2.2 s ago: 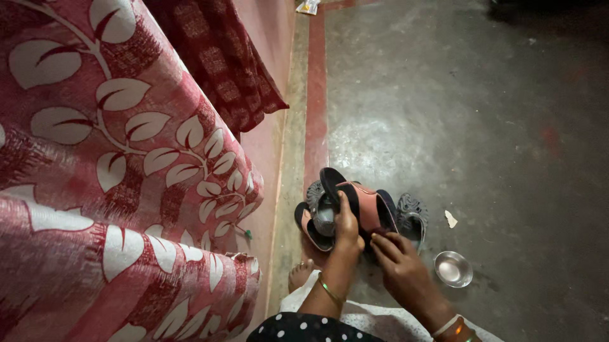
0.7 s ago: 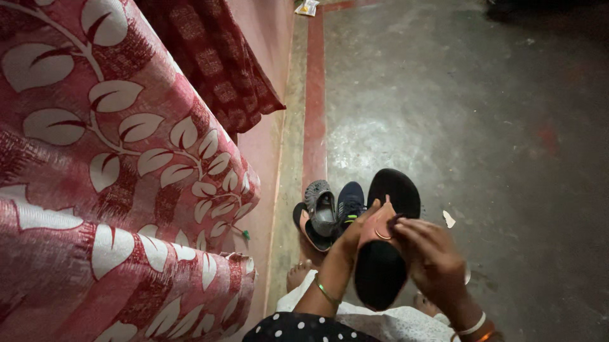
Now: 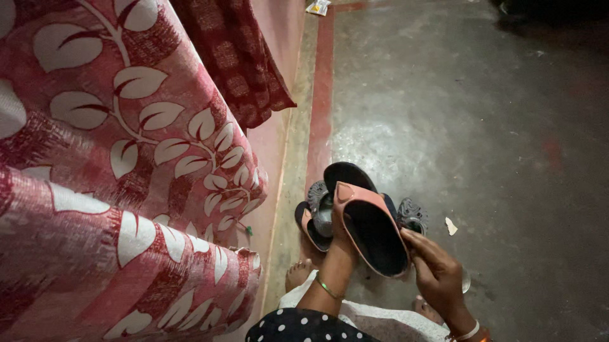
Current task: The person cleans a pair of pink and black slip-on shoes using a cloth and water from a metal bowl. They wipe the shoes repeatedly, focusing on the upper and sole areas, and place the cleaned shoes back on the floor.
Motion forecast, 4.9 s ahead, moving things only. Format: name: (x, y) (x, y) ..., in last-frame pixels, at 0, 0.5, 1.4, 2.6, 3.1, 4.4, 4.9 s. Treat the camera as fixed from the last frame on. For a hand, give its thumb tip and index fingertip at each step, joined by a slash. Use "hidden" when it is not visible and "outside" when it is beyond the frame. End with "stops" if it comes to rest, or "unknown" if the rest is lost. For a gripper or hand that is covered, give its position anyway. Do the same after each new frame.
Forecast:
pink and black sandal: (366, 219) (366, 215) (383, 218) (358, 206) (392, 240) (402, 268) (404, 267)
small dark maroon cloth: (405, 236) (420, 243) (393, 227) hidden (431, 214) (414, 216) (416, 217)
left hand: (343, 190)/(371, 188) (331, 194)/(363, 187) (356, 197)/(389, 199) (320, 192)/(348, 181) (381, 199)/(409, 211) (402, 226)/(419, 247) (398, 223)/(416, 243)
right hand: (415, 250)/(407, 231) (433, 250)/(418, 233) (391, 260)/(381, 239) (399, 265)/(381, 240) (445, 234)/(440, 207) (422, 226)/(423, 214) (416, 237)/(413, 223)

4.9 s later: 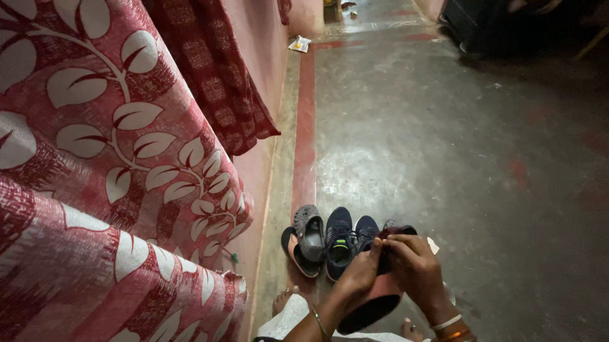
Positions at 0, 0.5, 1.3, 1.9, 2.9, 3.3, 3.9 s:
pink and black sandal: (383, 283) (385, 286) (382, 276) (381, 267) (360, 241) (358, 246) (325, 240)
small dark maroon cloth: (392, 235) (401, 233) (400, 224) (458, 229) (367, 247) (365, 247) (381, 246)
left hand: (376, 240)/(393, 260) (381, 243)/(392, 268) (362, 230)/(393, 236) (347, 223)/(388, 237) (321, 219)/(360, 217) (321, 223)/(359, 220) (285, 213)/(298, 208)
right hand: (393, 254)/(390, 240) (398, 246)/(398, 234) (406, 239)/(408, 229) (464, 230)/(474, 224) (372, 270)/(365, 258) (365, 266)/(359, 257) (394, 244)/(390, 236)

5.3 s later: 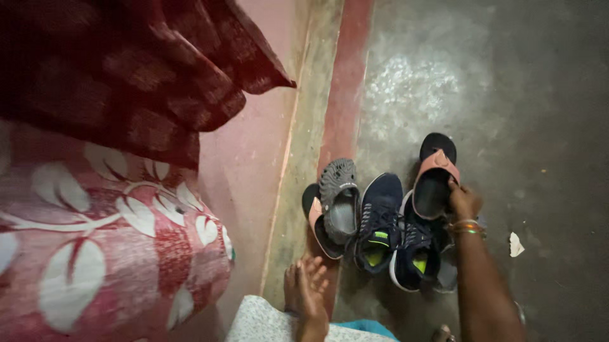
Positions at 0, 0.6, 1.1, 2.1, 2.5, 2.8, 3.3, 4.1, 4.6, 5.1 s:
pink and black sandal: (436, 176) (428, 159) stops
pink and black sandal: (319, 222) (319, 222) (318, 225) (310, 229) (408, 266) (402, 274) (376, 243) (448, 330) (455, 338) (428, 305)
small dark maroon cloth: hidden (486, 257) (518, 330) (532, 340) (542, 341) (539, 341) (515, 330) outside outside outside
left hand: (298, 266)/(308, 256) (308, 241)/(308, 240) (321, 239)/(300, 222) (307, 243)/(301, 230) (373, 259)/(400, 258) (379, 275)/(399, 278) (353, 242)/(379, 240) (413, 306)/(434, 293) (431, 327)/(434, 290) (406, 319)/(407, 276)
right hand: (449, 177)/(454, 190) (490, 250)/(483, 254) (510, 326)/(519, 321) (528, 334)/(526, 330) (533, 337)/(536, 330) (534, 338)/(534, 331) (522, 337)/(523, 335) outside outside outside

